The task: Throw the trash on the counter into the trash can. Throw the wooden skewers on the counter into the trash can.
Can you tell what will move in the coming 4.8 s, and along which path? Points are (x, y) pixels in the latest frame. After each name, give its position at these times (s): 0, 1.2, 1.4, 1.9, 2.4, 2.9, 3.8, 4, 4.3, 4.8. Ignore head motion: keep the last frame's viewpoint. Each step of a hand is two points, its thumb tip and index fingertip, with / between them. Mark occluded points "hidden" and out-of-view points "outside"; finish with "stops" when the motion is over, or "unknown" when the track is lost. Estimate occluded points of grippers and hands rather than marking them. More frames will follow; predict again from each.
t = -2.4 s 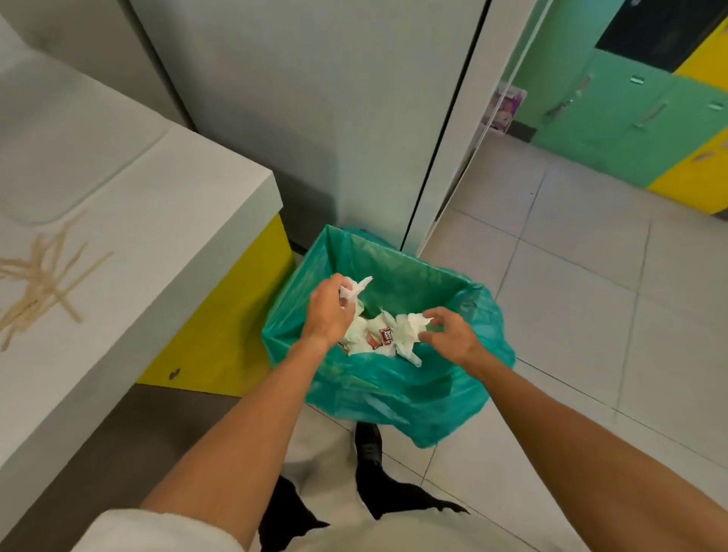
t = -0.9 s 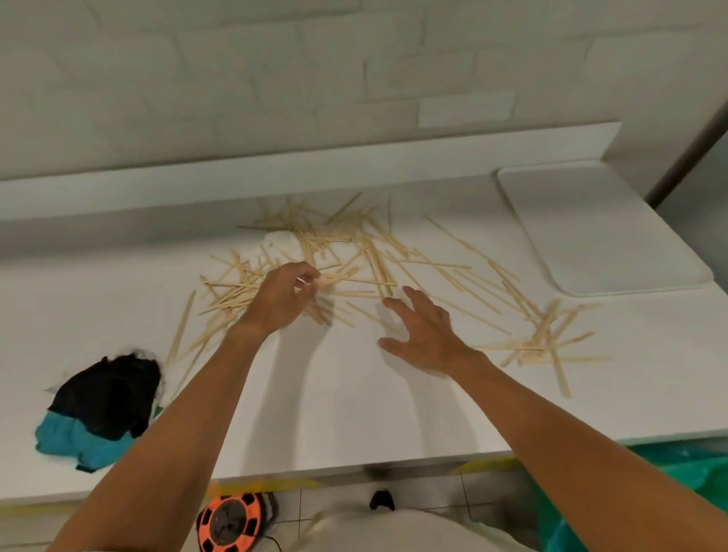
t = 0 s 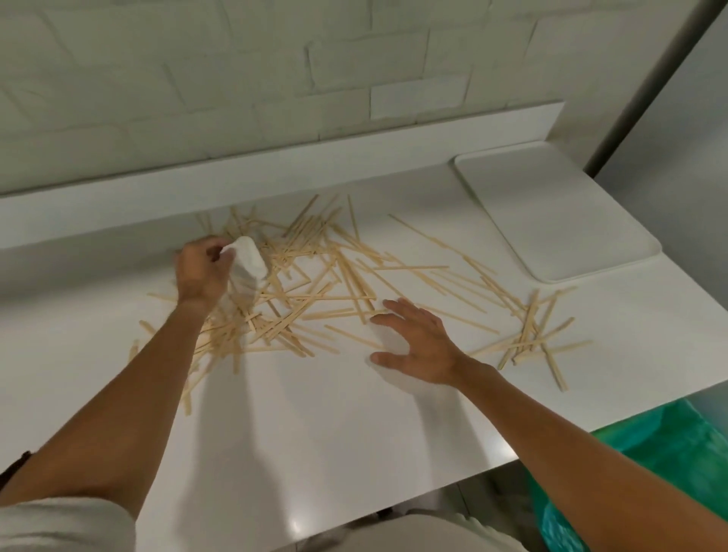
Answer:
crumpled white napkin: (248, 257) outside outside outside hidden hidden hidden hidden hidden hidden
bunch of wooden skewers: (532, 336) (532, 336) (532, 336) (532, 336) (532, 336) (532, 336) (510, 324) (518, 325) (517, 319) (504, 339)
left hand: (231, 251)/(235, 248) (654, 404)/(663, 382) (666, 405)/(663, 370) (675, 400)/(670, 367) (653, 400)/(651, 382) (539, 362)/(519, 327) (479, 329)/(480, 329) (475, 325)/(477, 328) (464, 322)/(471, 329) (440, 305)/(449, 312)
right hand: (371, 353)/(372, 317) outside outside outside outside (582, 372)/(573, 326) (539, 325)/(524, 312) (539, 322)/(529, 324) (541, 318)/(536, 319) (528, 338)/(508, 330)

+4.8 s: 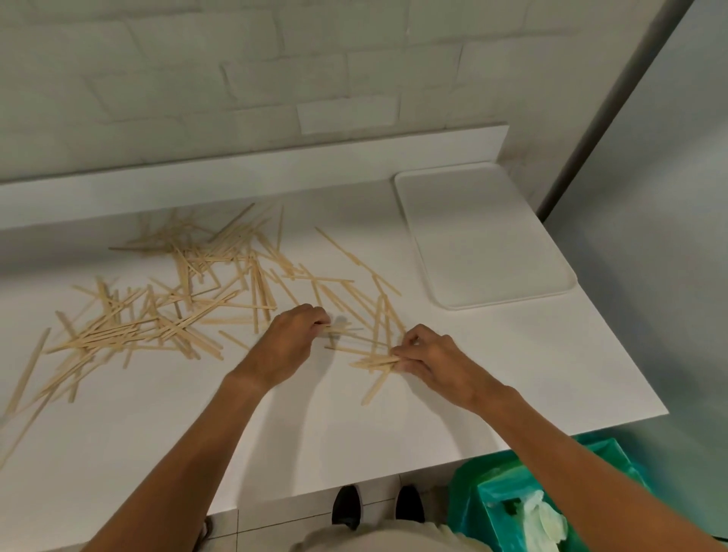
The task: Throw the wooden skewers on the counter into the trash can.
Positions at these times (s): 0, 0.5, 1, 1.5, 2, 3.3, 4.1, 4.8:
bunch of wooden skewers: (384, 361) (387, 357) (397, 325) (412, 318) (398, 323) (402, 317) (500, 353) outside
bunch of wooden skewers: (334, 330) (377, 320) (369, 320) (375, 322) (336, 279) (343, 322) (407, 310) outside
left hand: (319, 322)/(329, 329) (370, 330)/(391, 322) (372, 323)/(378, 317) (352, 317)/(372, 316) (332, 286)/(335, 293) (313, 334)/(333, 317) (394, 317)/(389, 330) outside
right hand: (401, 362)/(389, 352) (406, 357)/(406, 357) (416, 331)/(415, 338) (425, 330)/(429, 342) (408, 340)/(416, 347) (410, 335)/(414, 347) (504, 380)/(499, 396) outside

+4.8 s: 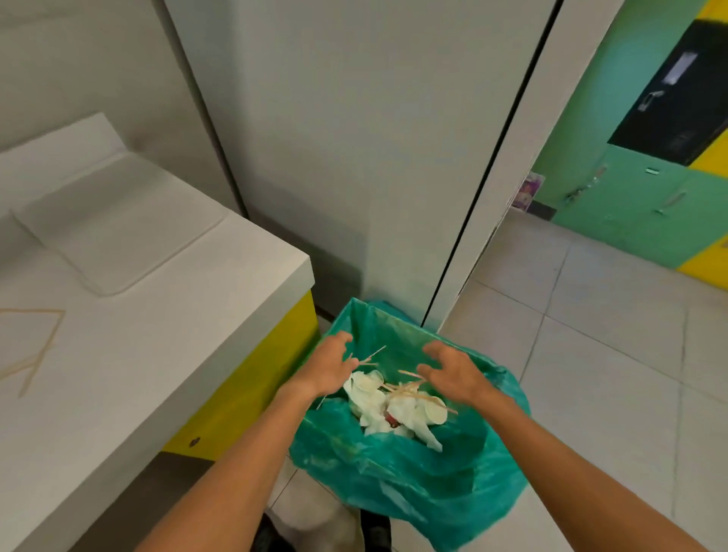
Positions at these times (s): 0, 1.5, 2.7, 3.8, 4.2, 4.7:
left hand: (357, 358)/(352, 339) outside outside outside outside outside
right hand: (419, 366)/(423, 349) (53, 390)/(33, 379) outside outside outside outside

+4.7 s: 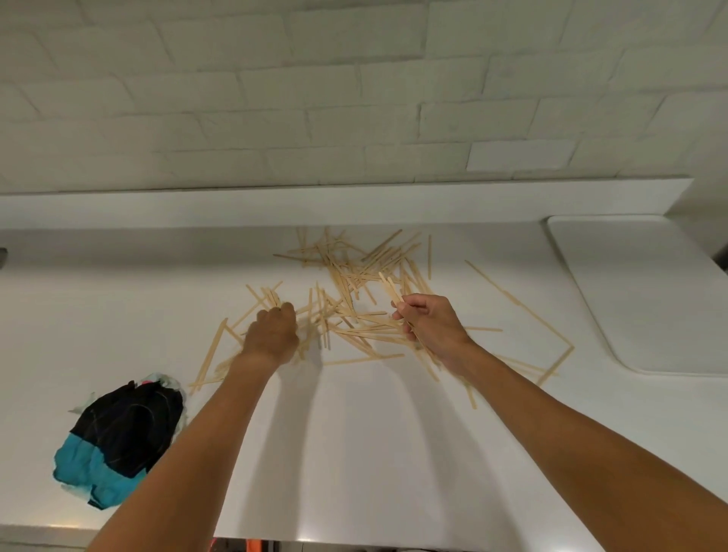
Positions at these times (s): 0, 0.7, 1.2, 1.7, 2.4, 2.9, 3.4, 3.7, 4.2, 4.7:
bunch of wooden skewers: (399, 302) (448, 334) outside outside hidden hidden hidden hidden hidden hidden
bunch of wooden skewers: (290, 319) (365, 323) (712, 441) outside hidden hidden hidden hidden hidden hidden
bunch of wooden skewers: hidden hidden hidden hidden hidden (530, 356) (530, 356) (506, 332) (477, 323) (470, 332)
left hand: (279, 327)/(286, 317) (354, 322)/(354, 338) (590, 404)/(599, 423) outside outside (678, 487)/(686, 454) (426, 348)/(443, 323) (418, 337)/(434, 302) (408, 312)/(420, 294) (420, 312)/(422, 313)
right hand: (398, 304)/(393, 309) (444, 336)/(434, 336) (722, 474)/(699, 452) outside outside outside (537, 374)/(544, 335) (511, 342)/(525, 310) (488, 324)/(483, 316) (486, 326)/(483, 328)

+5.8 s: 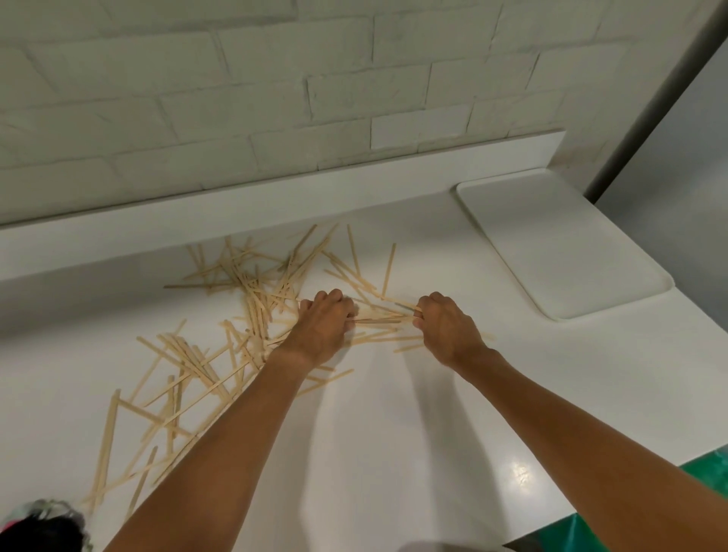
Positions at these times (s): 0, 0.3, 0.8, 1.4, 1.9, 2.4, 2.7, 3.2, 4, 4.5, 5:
bunch of wooden skewers: (362, 321) (362, 315) (385, 286) (511, 247) outside outside hidden hidden hidden hidden hidden
bunch of wooden skewers: (409, 311) (419, 311) (453, 300) (600, 327) outside outside hidden hidden hidden hidden hidden
bunch of wooden skewers: hidden hidden hidden hidden hidden hidden hidden hidden (307, 335) (269, 332) (279, 322)
bunch of wooden skewers: hidden hidden hidden hidden hidden hidden hidden hidden (502, 389) (388, 326) (371, 311)
left hand: (350, 317)/(357, 313) (338, 323)/(354, 322) (361, 297)/(366, 305) (505, 265)/(515, 286) outside outside outside outside (375, 366)/(371, 342) (291, 356)/(263, 340) (266, 346)/(271, 345)
right hand: (420, 315)/(421, 314) (444, 319)/(435, 315) (467, 308)/(455, 318) (632, 334)/(610, 340) outside outside outside outside (525, 386)/(520, 390) (410, 325)/(400, 329) (372, 317)/(372, 314)

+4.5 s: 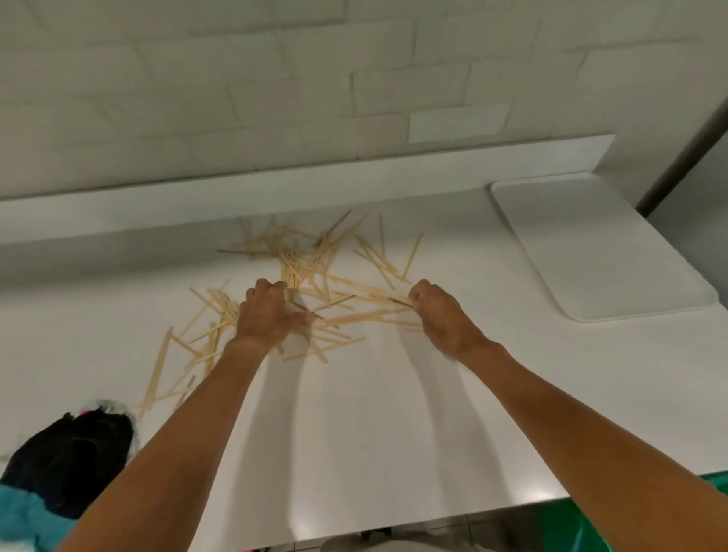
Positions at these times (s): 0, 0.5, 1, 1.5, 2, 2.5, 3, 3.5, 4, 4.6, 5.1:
bunch of wooden skewers: (296, 290) (305, 284) (314, 291) (309, 301) (328, 295) (457, 314) outside outside hidden hidden hidden
bunch of wooden skewers: (403, 302) (390, 288) (389, 293) (401, 298) (432, 295) (531, 321) outside outside hidden hidden hidden
left hand: (313, 317)/(291, 301) (293, 307)/(298, 305) (293, 300)/(297, 299) (291, 308)/(295, 318) (313, 299)/(324, 312) (420, 326)/(428, 341) (700, 469)/(684, 488) outside outside (486, 405)/(483, 367) (268, 355)/(256, 327)
right hand: (424, 303)/(413, 306) (390, 294)/(391, 292) (405, 298)/(398, 289) (432, 318)/(418, 296) (461, 313)/(449, 312) (560, 344)/(540, 354) outside outside outside (559, 401)/(549, 372) (358, 340)/(348, 321)

